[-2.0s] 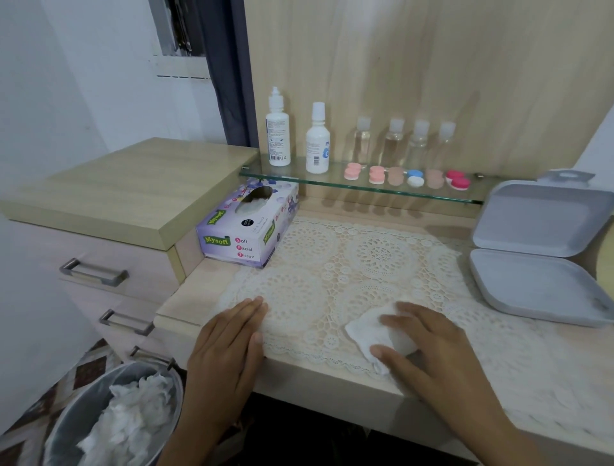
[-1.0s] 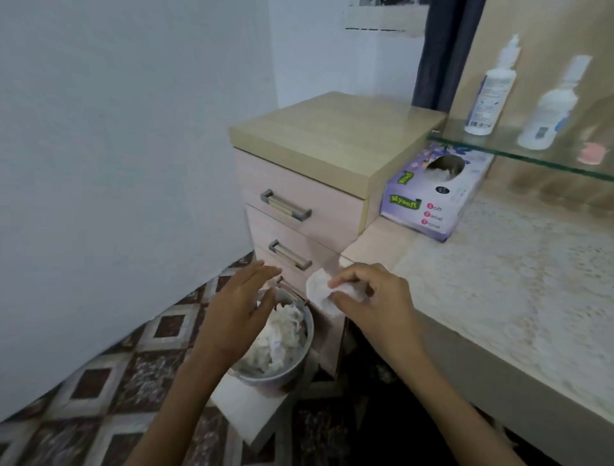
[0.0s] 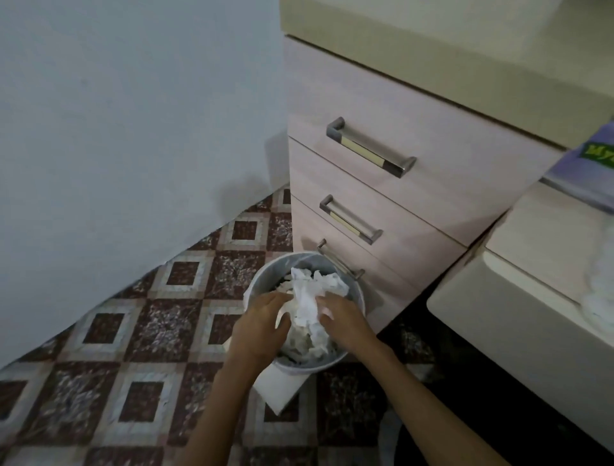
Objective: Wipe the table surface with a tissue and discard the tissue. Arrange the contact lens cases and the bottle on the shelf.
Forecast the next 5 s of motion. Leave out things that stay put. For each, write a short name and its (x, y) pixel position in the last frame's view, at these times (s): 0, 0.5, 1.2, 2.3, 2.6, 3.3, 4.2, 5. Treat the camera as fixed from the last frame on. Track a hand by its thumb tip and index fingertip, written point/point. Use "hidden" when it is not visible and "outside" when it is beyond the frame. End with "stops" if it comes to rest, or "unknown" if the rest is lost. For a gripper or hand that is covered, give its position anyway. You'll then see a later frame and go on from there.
left hand: (287, 311)/(292, 293) (303, 311)/(308, 290) outside outside outside outside outside outside
right hand: (321, 311)/(317, 299) (334, 310)/(323, 292) outside unknown

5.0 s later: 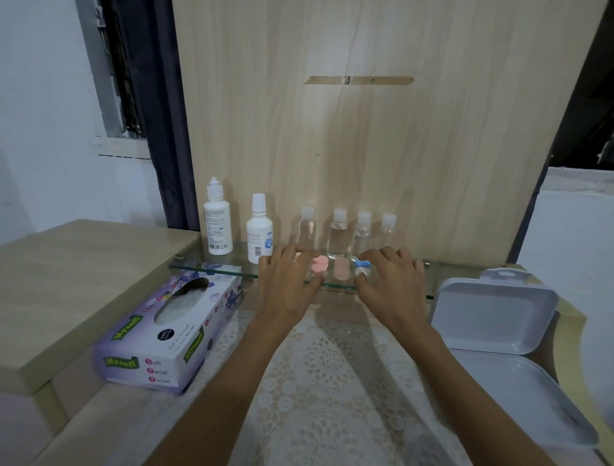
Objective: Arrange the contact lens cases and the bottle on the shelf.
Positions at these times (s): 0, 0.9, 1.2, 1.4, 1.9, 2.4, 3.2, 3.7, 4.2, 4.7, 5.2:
left hand: (323, 268)/(316, 247) (360, 271)/(359, 259) (362, 272)/(363, 266) (363, 272)/(363, 261) (363, 272)/(366, 264) (362, 270)/(367, 264) (340, 256)/(344, 247) (318, 255)/(325, 249) (314, 259)/(320, 251) (326, 262)/(330, 251) (326, 261)/(329, 252)
right hand: (361, 270)/(362, 260) (390, 278)/(384, 266) (390, 278)/(386, 275) (395, 271)/(386, 263) (402, 265)/(405, 267) (406, 265)/(405, 270) (396, 246)/(398, 230) (372, 239)/(392, 223) (380, 242)/(397, 228) (359, 214)/(374, 201) (370, 228)/(389, 215)

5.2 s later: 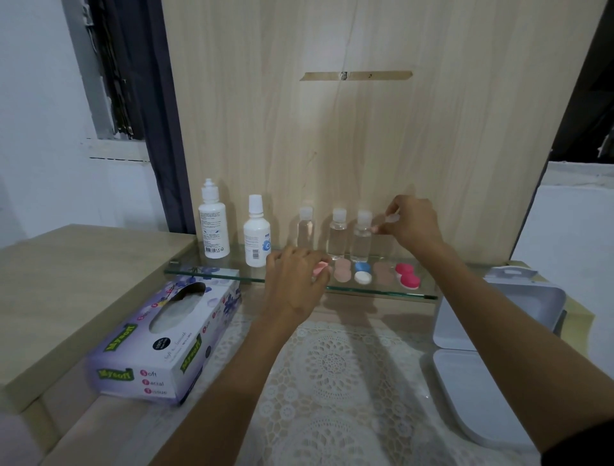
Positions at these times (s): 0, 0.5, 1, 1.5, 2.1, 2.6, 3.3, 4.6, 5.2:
left hand: (327, 262)/(329, 253) (328, 264)/(329, 254) (329, 265)/(331, 254) (329, 269)/(333, 258) (327, 269)/(332, 259) (326, 269)/(331, 258) (311, 286)/(295, 260) (308, 280)/(293, 260) (261, 247)/(239, 231)
right hand: (371, 228)/(389, 214) (368, 222)/(394, 205) (358, 210)/(365, 203) (361, 210)/(368, 203) (340, 206)/(340, 198) (336, 206)/(341, 202) (331, 201)/(339, 187) (309, 212)/(312, 199) (345, 214)/(339, 207)

